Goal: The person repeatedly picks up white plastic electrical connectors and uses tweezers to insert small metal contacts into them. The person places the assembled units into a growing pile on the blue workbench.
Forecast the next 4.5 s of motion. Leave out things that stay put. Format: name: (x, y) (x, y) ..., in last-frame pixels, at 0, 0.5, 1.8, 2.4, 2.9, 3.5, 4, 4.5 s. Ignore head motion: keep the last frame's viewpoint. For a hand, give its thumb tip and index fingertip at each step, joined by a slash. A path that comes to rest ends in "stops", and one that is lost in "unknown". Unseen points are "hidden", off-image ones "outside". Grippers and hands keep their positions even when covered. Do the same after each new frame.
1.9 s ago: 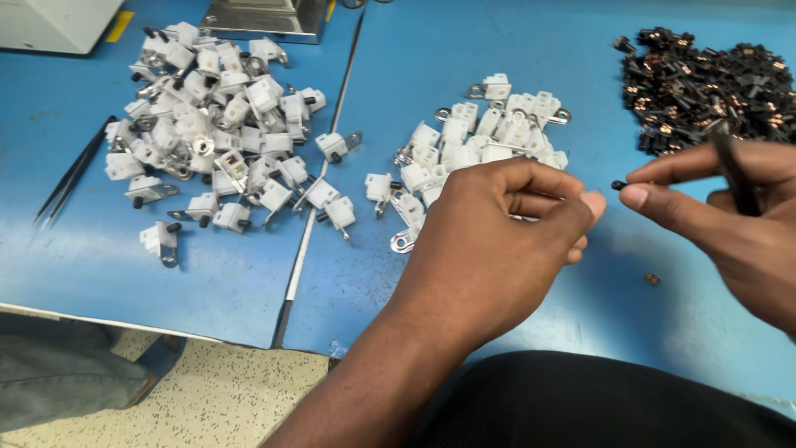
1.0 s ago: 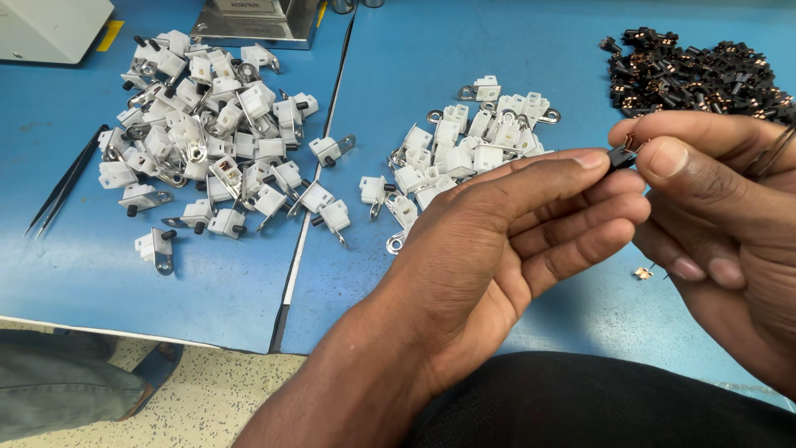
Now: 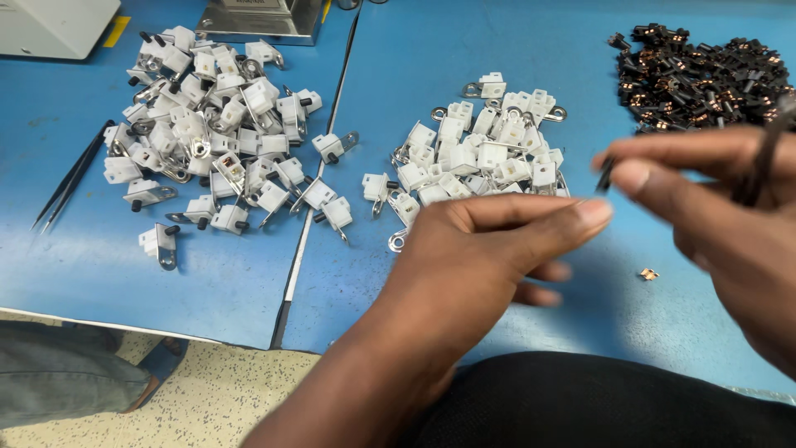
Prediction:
black tweezers with silver tips: (760, 168) (669, 163) (763, 168) (689, 172) (678, 133) (688, 136) (655, 140) (662, 126)
white connector with metal tab: (376, 188) (386, 183) (273, 167) stops
white connector with metal tab: (415, 230) (415, 230) (415, 230) (419, 230) (514, 178) (521, 194) (557, 197) (554, 191)
small black contact plunger: (604, 177) hidden (636, 186) (576, 197) (534, 156) (540, 182) (558, 183) (577, 183)
left hand: (563, 209)/(569, 211) (391, 205)/(367, 175) (325, 166)/(295, 131) (432, 248)/(407, 222) (537, 189)/(518, 171) (545, 198)/(526, 169) (566, 229)/(551, 198) (575, 215)/(564, 196)
right hand: (639, 171)/(628, 165) (622, 166)/(631, 149) (662, 176)/(651, 172) (599, 187)/(599, 180) (562, 136)/(571, 118) (638, 140)/(617, 129) (682, 107)/(583, 112) (730, 65)/(620, 79)

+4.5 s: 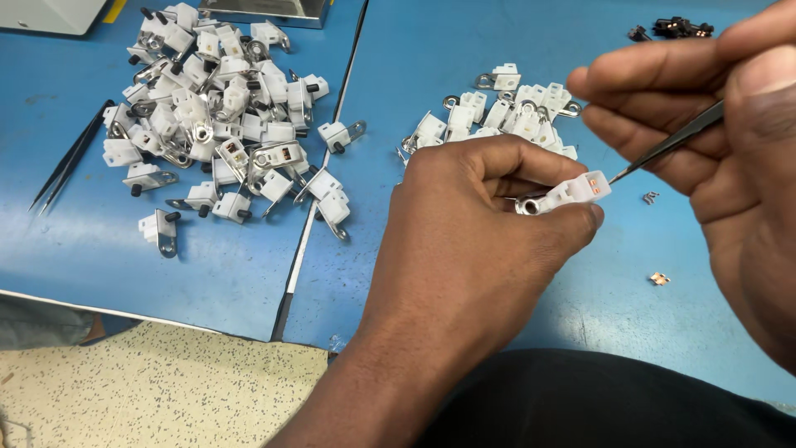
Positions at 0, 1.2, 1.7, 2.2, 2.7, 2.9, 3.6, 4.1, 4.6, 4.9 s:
black tweezers with silver tips: (696, 127) (654, 144) (655, 139) (710, 144) (710, 141) (702, 133) (725, 194) (701, 99) (689, 122) (689, 127)
white connector with metal tab: (575, 192) (549, 194) (559, 207) (561, 217) (569, 227) (503, 205) (294, 223) stops
white connector with metal tab: hidden hidden hidden hidden hidden hidden (423, 199) (423, 198) (529, 215) (525, 203)
small black contact plunger: (598, 184) hidden (577, 199) (580, 204) hidden hidden hidden hidden hidden hidden
left hand: (595, 217)/(583, 197) (586, 201)/(569, 185) (577, 228)/(558, 204) (578, 234)/(565, 212) (594, 245)/(571, 219) (499, 223)/(495, 188) (421, 225)/(435, 184) (427, 214)/(424, 184) (552, 223)/(533, 200) (548, 220)/(525, 196)
right hand: (782, 64)/(653, 75) (595, 164)/(573, 176) (603, 146)/(585, 168) (751, 46)/(678, 46) (639, 140)/(591, 132) (714, 105)/(672, 100) (664, 213)/(671, 203) (670, 147)/(682, 118) (637, 162)/(650, 138) (650, 158)/(658, 132)

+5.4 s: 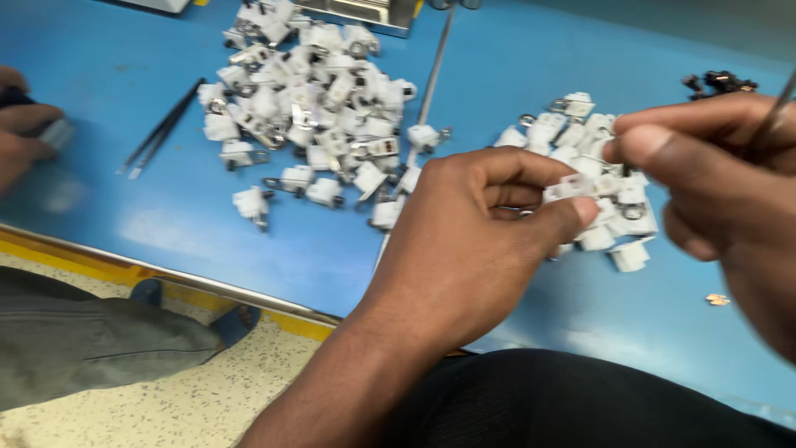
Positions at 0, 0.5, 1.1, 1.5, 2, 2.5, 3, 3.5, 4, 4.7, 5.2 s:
black tweezers with silver tips: (771, 122) (577, 242) (655, 145) (682, 161) (700, 171) (711, 178) (502, 156) (733, 156) (765, 179) (755, 242) (773, 232)
white connector with metal tab: (570, 193) (444, 214) (557, 202) (539, 218) hidden hidden hidden hidden hidden hidden hidden
left hand: (591, 206)/(568, 185) (454, 230)/(464, 219) (580, 223)/(560, 205) (563, 236)/(546, 207) (393, 212)/(393, 188) (308, 201)/(297, 179) (449, 182)/(446, 189) (400, 194)/(372, 176) (560, 235)/(517, 198) (713, 233)/(669, 251) (661, 222)/(657, 231)
right hand: (639, 153)/(626, 146) (491, 230)/(488, 216) (701, 93)/(622, 95) (668, 91)/(631, 93) unknown

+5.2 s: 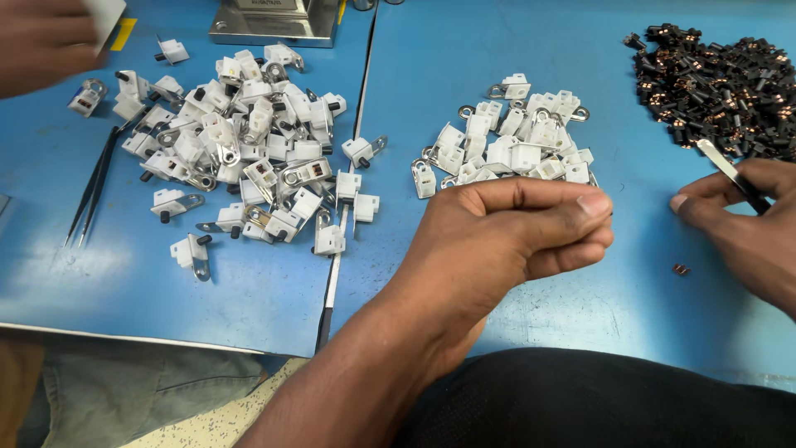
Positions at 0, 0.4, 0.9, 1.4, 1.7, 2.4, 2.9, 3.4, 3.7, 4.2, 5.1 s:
black tweezers with silver tips: (736, 178) (752, 139) (746, 188) (708, 155) (681, 130) (664, 112) (715, 130) (708, 110) (687, 150) (690, 146) (697, 134)
white connector with metal tab: hidden hidden hidden (473, 237) (531, 197) (564, 197) (506, 224) hidden hidden hidden (373, 252)
white connector with metal tab: (423, 180) (423, 180) (423, 180) (423, 180) (423, 180) (423, 180) (423, 180) (423, 180) (428, 177) (511, 212) (583, 223)
small black contact plunger: hidden (608, 186) (606, 222) (672, 187) (540, 175) (570, 187) hidden hidden hidden hidden (359, 239)
small black contact plunger: hidden hidden hidden hidden hidden hidden hidden hidden hidden (690, 155) (590, 213)
left hand: (594, 202)/(599, 209) (580, 175)/(605, 183) (584, 213)/(566, 233) (486, 248)/(457, 224) (546, 207)/(524, 202) (593, 206)/(564, 197) (542, 229)/(517, 210) (397, 190)/(389, 149) (437, 193)/(423, 159) (531, 241)/(533, 210) (612, 245)/(575, 225)
right hand: (680, 201)/(692, 203) (640, 175)/(624, 168) (644, 213)/(628, 201) (679, 177)/(679, 179) (575, 164)/(573, 159) (723, 57)/(657, 56) (739, 100)/(704, 78) (671, 133)/(693, 125) (660, 168)/(679, 153) (669, 168)/(658, 183) (741, 69)/(691, 66)

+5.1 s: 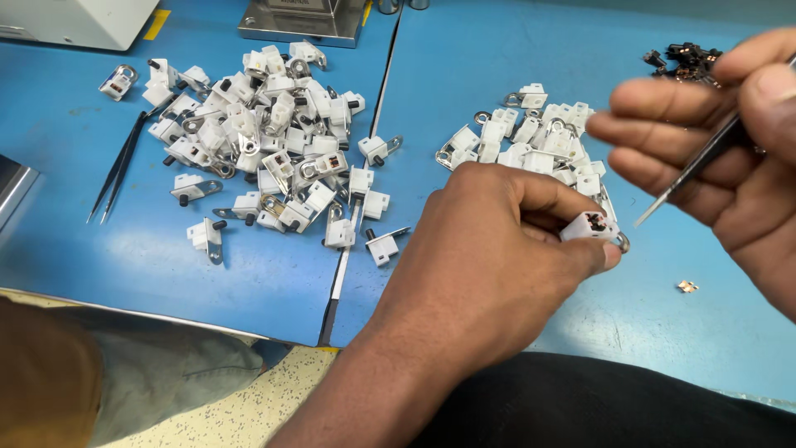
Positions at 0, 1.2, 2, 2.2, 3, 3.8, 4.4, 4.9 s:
black tweezers with silver tips: (709, 152) (729, 103) (706, 175) (720, 172) (669, 173) (704, 116) (693, 127) (680, 89)
white connector with metal tab: (590, 231) (401, 194) (402, 218) (402, 218) (402, 218) (402, 218) hidden hidden
white connector with metal tab: (464, 139) (464, 139) (462, 141) (459, 131) (541, 176) (593, 181) (584, 188) (408, 178)
small black contact plunger: hidden hidden (650, 183) (644, 182) (568, 172) (616, 174) hidden hidden
left hand: (617, 256)/(582, 235) (411, 221)/(400, 208) (444, 159)/(439, 151) (431, 126)/(433, 131) (512, 168)/(519, 194) (557, 162)/(557, 191) (552, 180)/(544, 203) (430, 189)/(422, 167)
right hand: (756, 90)/(706, 85) (695, 135)/(695, 131) (661, 188)/(669, 190) (666, 184)/(663, 187) (596, 171)/(578, 154) (779, 52)/(694, 48) (760, 83)/(692, 79) (653, 115)/(669, 111)

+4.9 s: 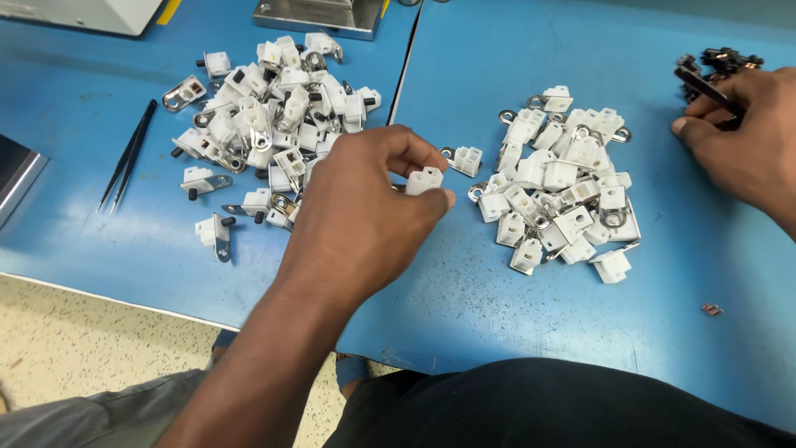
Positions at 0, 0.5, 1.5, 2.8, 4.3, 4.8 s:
black tweezers with silver tips: (713, 95) (701, 114) (690, 236) (725, 113) (700, 173) (710, 177)
white connector with metal tab: (465, 159) (468, 158) (563, 222) (442, 188) hidden hidden
left hand: (446, 193)/(438, 169) (464, 175)/(475, 115) (592, 238)/(574, 228) (449, 209)/(443, 163) (516, 149)/(488, 137) (508, 129)/(498, 105)
right hand: (681, 121)/(698, 117) (672, 134)/(685, 130) (615, 234)/(613, 214) (713, 140)/(721, 120) (653, 191)/(663, 191) (663, 199)/(666, 204)

